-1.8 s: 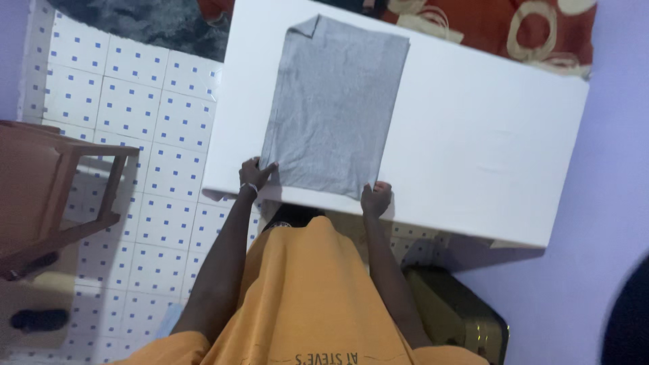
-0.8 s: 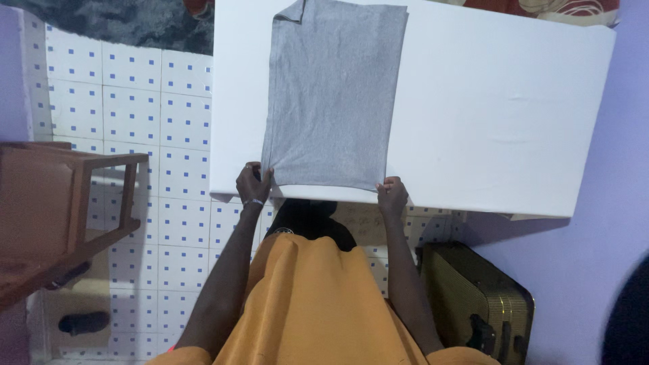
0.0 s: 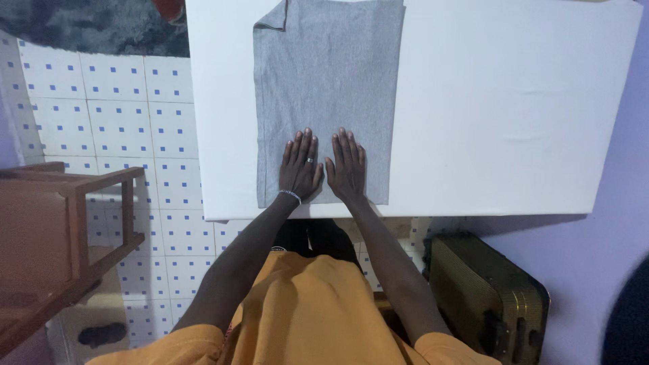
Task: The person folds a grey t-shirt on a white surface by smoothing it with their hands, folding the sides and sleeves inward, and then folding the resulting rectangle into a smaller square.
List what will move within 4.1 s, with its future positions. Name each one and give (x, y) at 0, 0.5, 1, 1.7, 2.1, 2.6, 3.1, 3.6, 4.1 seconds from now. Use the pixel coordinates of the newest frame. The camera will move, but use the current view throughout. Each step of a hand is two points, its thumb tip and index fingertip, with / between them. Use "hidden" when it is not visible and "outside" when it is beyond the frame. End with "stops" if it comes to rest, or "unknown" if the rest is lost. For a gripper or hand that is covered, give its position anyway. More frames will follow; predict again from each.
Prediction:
left hand: (319, 164)/(312, 136) (301, 161)/(284, 134) (293, 163)/(267, 137) (323, 120)/(317, 90) (292, 80)/(274, 50) (279, 43)/(266, 13) (289, 26)/outside (301, 26)/outside (259, 5)/outside
right hand: (328, 158)/(337, 135) (345, 163)/(360, 140) (366, 169)/(386, 150) (326, 123)/(328, 98) (349, 92)/(366, 68) (333, 49)/(345, 24) (308, 34)/(315, 7) (329, 18)/outside (355, 11)/outside

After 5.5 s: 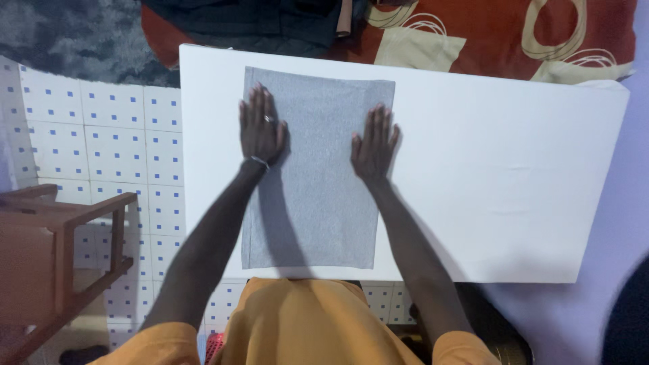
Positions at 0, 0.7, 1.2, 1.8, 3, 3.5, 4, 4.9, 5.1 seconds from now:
grey t-shirt: (314, 170) (314, 170) (314, 170) (314, 170) (314, 170) (314, 170) (314, 170) (345, 165) (343, 168)
left hand: (283, 121)/(265, 91) (285, 162)/(265, 134) (311, 208)/(303, 180) (291, 224)/(279, 199) (319, 258)/(322, 232) (313, 275)/(326, 254) (300, 257)/(296, 234) (288, 267)/(278, 243) (287, 265)/(279, 254)
right hand: (356, 133)/(374, 109) (362, 177)/(383, 157) (341, 202)/(361, 182) (351, 229)/(369, 208) (322, 253)/(330, 229) (324, 277)/(330, 253) (355, 263)/(362, 244) (383, 267)/(391, 252) (384, 272)/(391, 256)

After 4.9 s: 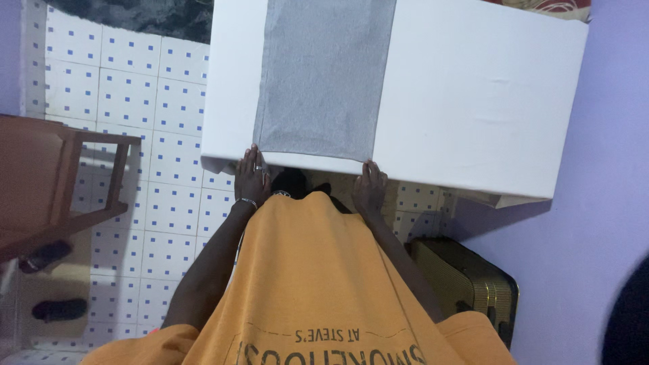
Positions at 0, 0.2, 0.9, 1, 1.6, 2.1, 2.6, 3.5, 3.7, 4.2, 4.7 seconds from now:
grey t-shirt: (322, 69) (320, 72) (314, 79) (313, 79) (307, 78) (310, 77) (309, 70) (315, 62) (322, 58) (333, 57) (325, 57)
left hand: (266, 175)/(256, 149) (265, 173)/(257, 162) (327, 165)/(335, 154) (330, 169)/(340, 158) (329, 177)/(341, 152) (331, 176)/(336, 160) (326, 176)/(340, 152) (348, 152)/(359, 127) (358, 142)/(370, 120) (372, 128)/(380, 116) (363, 121)/(373, 115)
right hand: (359, 178)/(367, 163) (360, 182)/(366, 166) (357, 180)/(362, 164) (356, 179)/(361, 163) (355, 165)/(364, 155) (357, 164)/(362, 163) (350, 161)/(354, 158) (350, 150)/(349, 156) (356, 142)/(358, 150) (380, 92)/(377, 89) (387, 43)/(381, 41)

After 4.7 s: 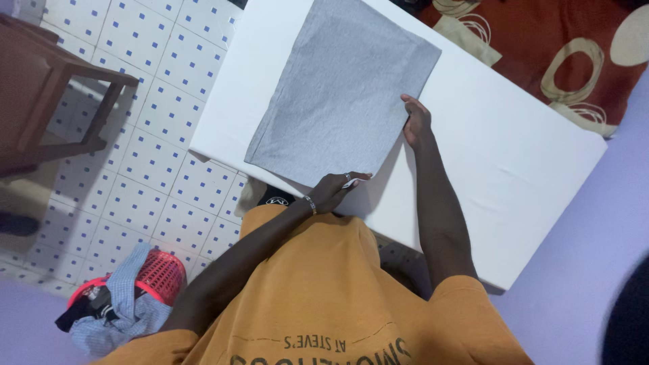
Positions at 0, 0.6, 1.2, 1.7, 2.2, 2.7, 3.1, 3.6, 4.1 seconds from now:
grey t-shirt: (343, 101) (324, 103) (331, 86) (321, 139) (332, 203) (328, 148) (327, 127) stops
left hand: (358, 181)/(369, 177) (315, 182)/(333, 177) (239, 158)/(262, 153) (174, 128)/(207, 124) (174, 127)/(207, 133) (250, 62)/(267, 68) (271, 25)/(272, 36) (264, 31)/(257, 31) (263, 28)/(267, 30)
right hand: (407, 102)/(402, 97) (407, 92)/(402, 82) (438, 83)/(437, 75) (476, 146)/(478, 140) (488, 267)/(487, 269) (455, 175)/(458, 178) (445, 125)/(447, 127) (430, 116)/(431, 116) (426, 118)/(431, 118)

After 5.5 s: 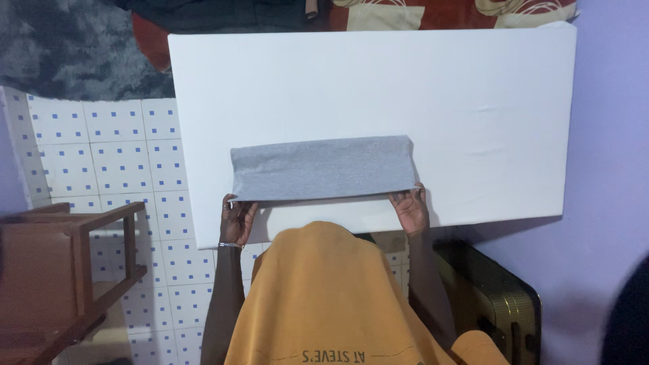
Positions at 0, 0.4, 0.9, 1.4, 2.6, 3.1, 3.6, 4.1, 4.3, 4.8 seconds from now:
grey t-shirt: (323, 169) (325, 172) (328, 174) (325, 176) (311, 183) stops
left hand: (236, 204)/(232, 196) (234, 198)/(239, 194) (250, 206)/(242, 200) (239, 212)/(234, 201) (316, 190)/(313, 162) (317, 192)/(313, 164) (315, 191)/(312, 163) (277, 187)/(260, 163) (262, 184)/(244, 163) (240, 181)/(221, 162)
right hand: (417, 190)/(417, 184) (406, 190)/(413, 182) (406, 189)/(416, 184) (405, 194)/(418, 186) (366, 186)/(374, 165) (356, 175)/(363, 152) (360, 174)/(375, 151) (349, 177)/(355, 154) (351, 176)/(356, 154) (378, 174)/(388, 154)

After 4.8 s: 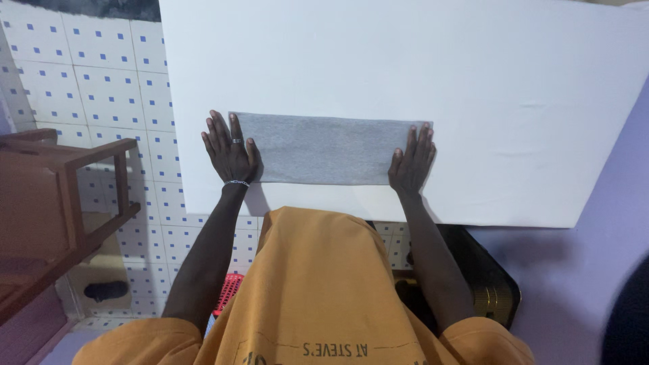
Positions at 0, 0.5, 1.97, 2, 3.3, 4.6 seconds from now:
left hand: (249, 138)/(229, 115) (282, 145)/(268, 118) (264, 137)/(245, 109) (263, 136)/(244, 108) (411, 161)/(412, 164) (390, 176)/(405, 164)
right hand: (401, 148)/(415, 127) (383, 155)/(403, 136) (374, 138)/(387, 114) (375, 138)/(388, 114) (413, 179)/(415, 181) (412, 179)/(414, 181)

